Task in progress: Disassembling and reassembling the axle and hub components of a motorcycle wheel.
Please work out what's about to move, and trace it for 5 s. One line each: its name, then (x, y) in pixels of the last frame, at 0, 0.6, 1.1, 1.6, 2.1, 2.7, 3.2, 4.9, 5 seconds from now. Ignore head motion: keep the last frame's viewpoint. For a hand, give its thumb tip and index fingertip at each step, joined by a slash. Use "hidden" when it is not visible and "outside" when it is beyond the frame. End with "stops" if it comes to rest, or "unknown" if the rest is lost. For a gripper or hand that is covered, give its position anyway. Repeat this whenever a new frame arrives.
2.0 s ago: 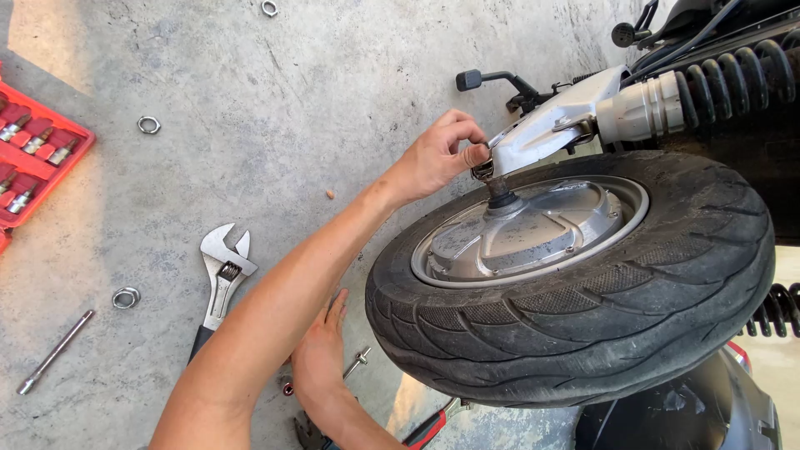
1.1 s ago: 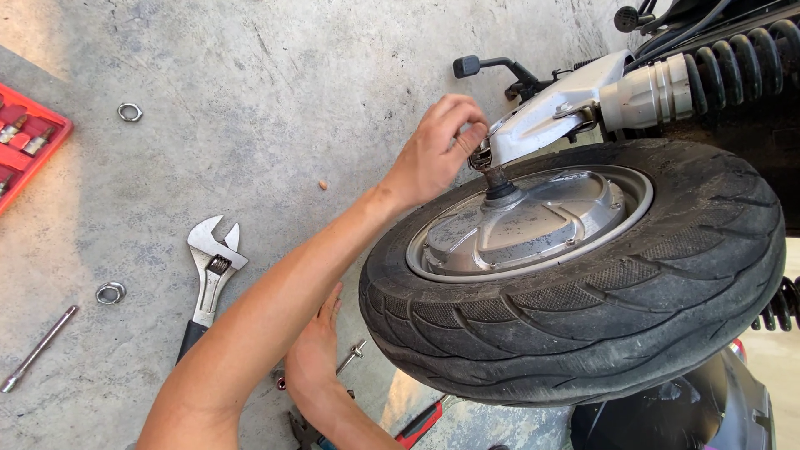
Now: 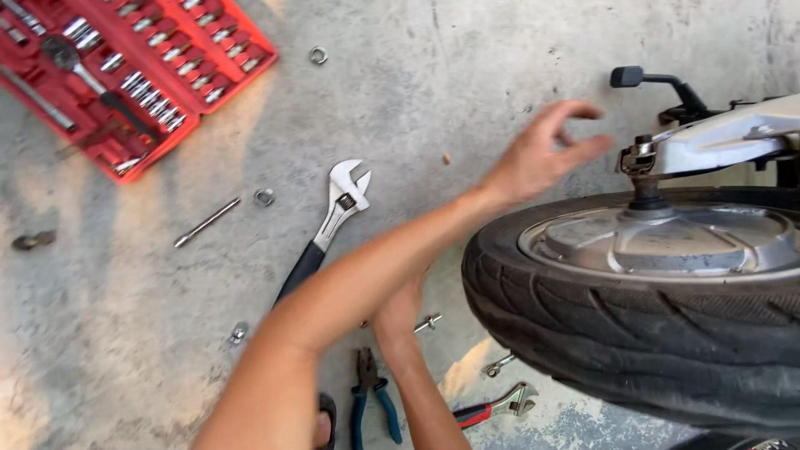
large steel axle nut: (264, 198) (417, 291) (567, 383) (658, 379) (648, 365) (647, 366) (652, 373) (644, 357) (644, 357)
left hand: (606, 151)/(602, 122) (297, 217)/(292, 206) (487, 363)/(490, 374) (427, 364)/(429, 368) (429, 369)/(431, 376) (407, 352)/(409, 356) (400, 345)/(402, 347) (556, 327)/(562, 300) (562, 325)/(568, 303)
right hand: (371, 268)/(395, 243) (369, 342)/(395, 306) (554, 390)/(577, 376) (631, 369)/(659, 367) (637, 356)/(626, 349) (646, 361)/(624, 347) (637, 374)/(628, 356) outside outside

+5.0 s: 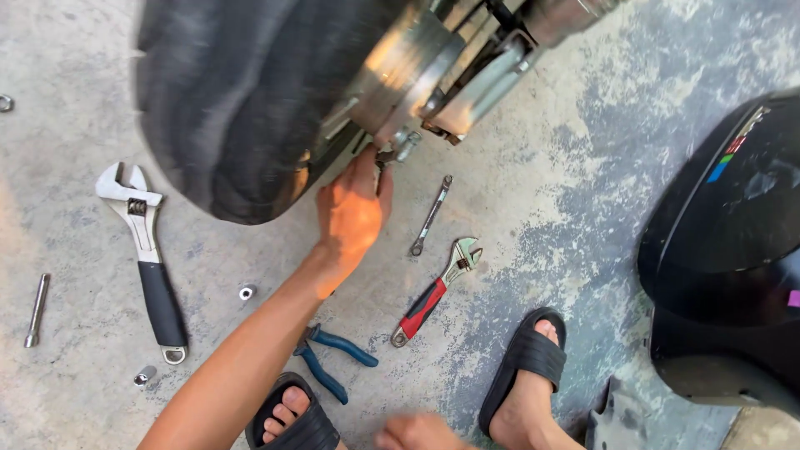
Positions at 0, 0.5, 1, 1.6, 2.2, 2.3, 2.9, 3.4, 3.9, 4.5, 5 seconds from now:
small dark nut: (331, 293) (331, 293) (331, 293) (331, 293) (331, 293) (331, 293) (331, 293) (331, 293) (331, 293) (381, 215) (389, 202)
left hand: (389, 168)/(376, 145) (374, 159)/(378, 149) (361, 149)/(364, 146) (360, 158)/(372, 161) (367, 174)/(365, 156) (378, 181)/(367, 151) (381, 177)/(368, 157) (383, 176)/(370, 158) (297, 267)/(294, 253) (285, 301)/(286, 286) (272, 316)/(275, 298)
right hand: (380, 432)/(388, 426) (420, 216)/(413, 216) (402, 182)/(403, 169) (386, 174)/(387, 166) (394, 176)/(391, 170) (394, 180)/(393, 168) (376, 235)/(376, 225) (374, 244)/(373, 234) (339, 305)/(337, 278) (377, 230)/(381, 214) (380, 211)/(394, 193)

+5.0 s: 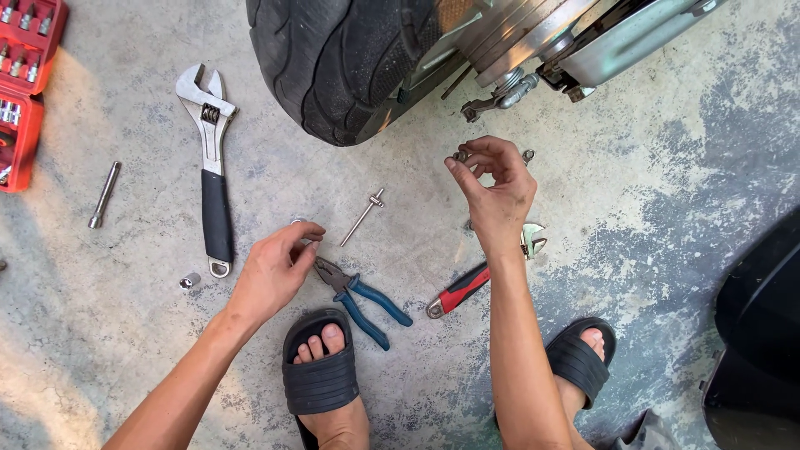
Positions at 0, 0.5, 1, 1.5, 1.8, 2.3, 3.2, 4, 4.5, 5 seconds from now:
small dark nut: (460, 156) (484, 139) (478, 118) (402, 173) (356, 206) (277, 262) (163, 283) (63, 254) outside outside
left hand: (314, 247)/(321, 231) (325, 246)/(331, 230) (463, 131)/(464, 85) (446, 133)/(459, 97) (442, 143)/(443, 127) (270, 258)/(287, 270) (177, 289)/(171, 281) (79, 253)/(72, 250) outside outside
right hand: (451, 162)/(471, 145) (482, 144)/(486, 130) (477, 122)/(496, 109) (474, 138)/(479, 128) (446, 202)/(447, 195) (323, 261)/(321, 245) (241, 334)/(237, 309) (262, 336)/(253, 320) (302, 302)/(299, 285) (295, 304)/(290, 288)

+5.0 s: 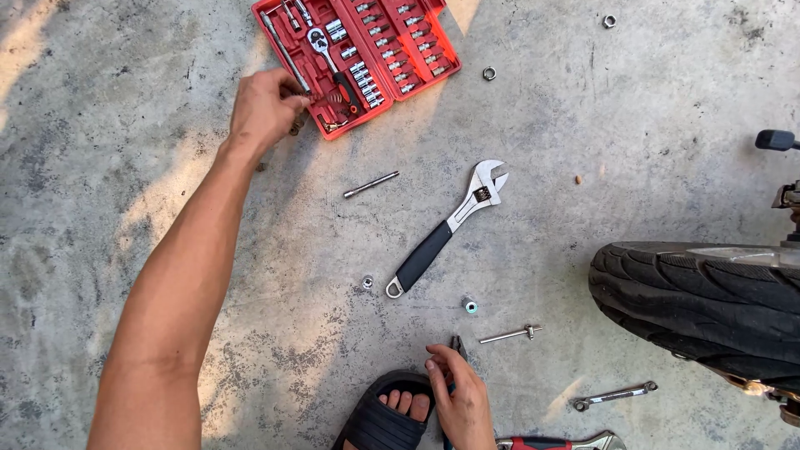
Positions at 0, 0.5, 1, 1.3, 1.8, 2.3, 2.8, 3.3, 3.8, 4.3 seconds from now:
sliding T-handle wrench: (510, 335) (510, 335) (510, 335) (510, 335) (510, 335) (510, 335) (510, 335) (510, 335) (529, 330) (546, 377)
small chrome socket: (335, 125) (335, 125) (335, 125) (335, 125) (329, 128) (343, 98) (435, 206) (454, 349) (517, 427) (595, 420)
rusty coil spring: (325, 99) (272, 106) (276, 122) (278, 132) stops
left hand: (305, 99)/(301, 93) (285, 113)/(275, 103) (342, 118)/(340, 109) (291, 104)/(289, 102) (326, 136)/(328, 117) (338, 104)/(336, 98) (421, 200)/(432, 205) (438, 342)/(444, 353) (520, 342)/(526, 326) (548, 387)/(554, 370)
right hand: (431, 365)/(433, 348) (429, 365)/(431, 350) (435, 369)/(437, 353) (439, 368)/(441, 353) (432, 362)/(433, 347) (443, 361)/(444, 347) (438, 309)/(456, 283) (453, 354)/(450, 329) (516, 432)/(491, 401) (617, 433)/(597, 407)

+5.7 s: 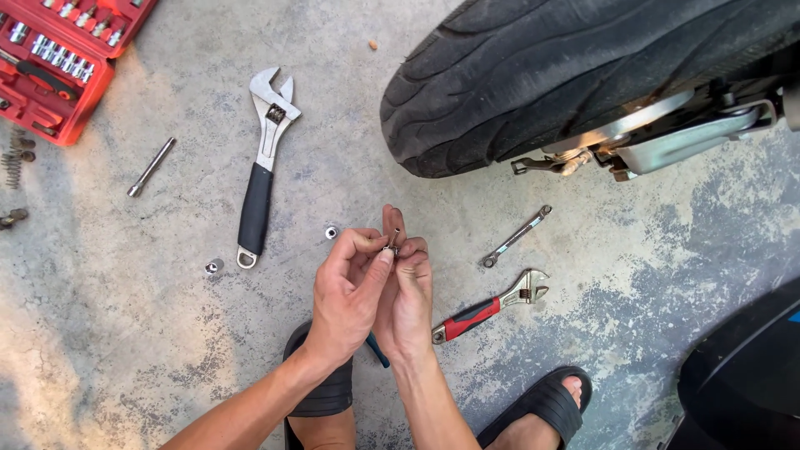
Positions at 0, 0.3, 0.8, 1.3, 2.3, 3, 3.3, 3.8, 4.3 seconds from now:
sliding T-handle wrench: (391, 244) (434, 257) (588, 292) (664, 175) (649, 171) (675, 164) (601, 134) (686, 173) (666, 203)
small chrome socket: (395, 251) (438, 257) (579, 275) (653, 166) (650, 152) (661, 154) (580, 128) (660, 164) (668, 166)
left hand: (388, 258)/(384, 251) (420, 270)/(423, 262) (548, 300)/(540, 303) (311, 294)/(321, 264) (462, 269)/(460, 240) (577, 164)/(590, 164) (588, 186)/(596, 188) (592, 207)/(602, 221) (540, 240)/(537, 244)
right hand: (409, 256)/(402, 255) (460, 262)/(445, 263) (604, 295)/(591, 261) (656, 174)/(656, 160) (644, 152)/(650, 151) (646, 156)/(678, 154) (661, 177)/(694, 177) (664, 163)/(653, 170) (661, 181)/(663, 177)

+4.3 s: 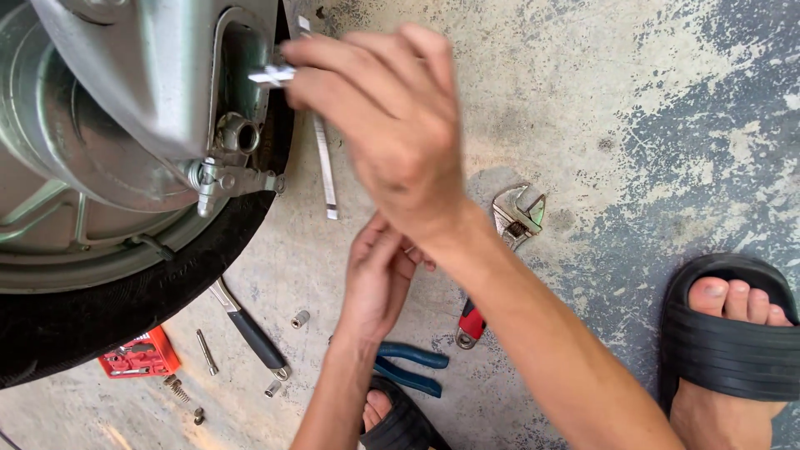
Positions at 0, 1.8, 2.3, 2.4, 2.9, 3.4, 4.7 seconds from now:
sliding T-handle wrench: (319, 125) hidden hidden hidden (268, 368) (400, 241) (400, 241)
small chrome socket: (269, 76) (335, 313) (279, 64) (277, 52) hidden hidden hidden
right hand: (308, 86)/(301, 82) (341, 317)/(346, 285) (281, 90)/(294, 56) (276, 83)/(291, 52) (233, 84)/(222, 43) (252, 113)/(244, 81) (246, 69)/(241, 52)

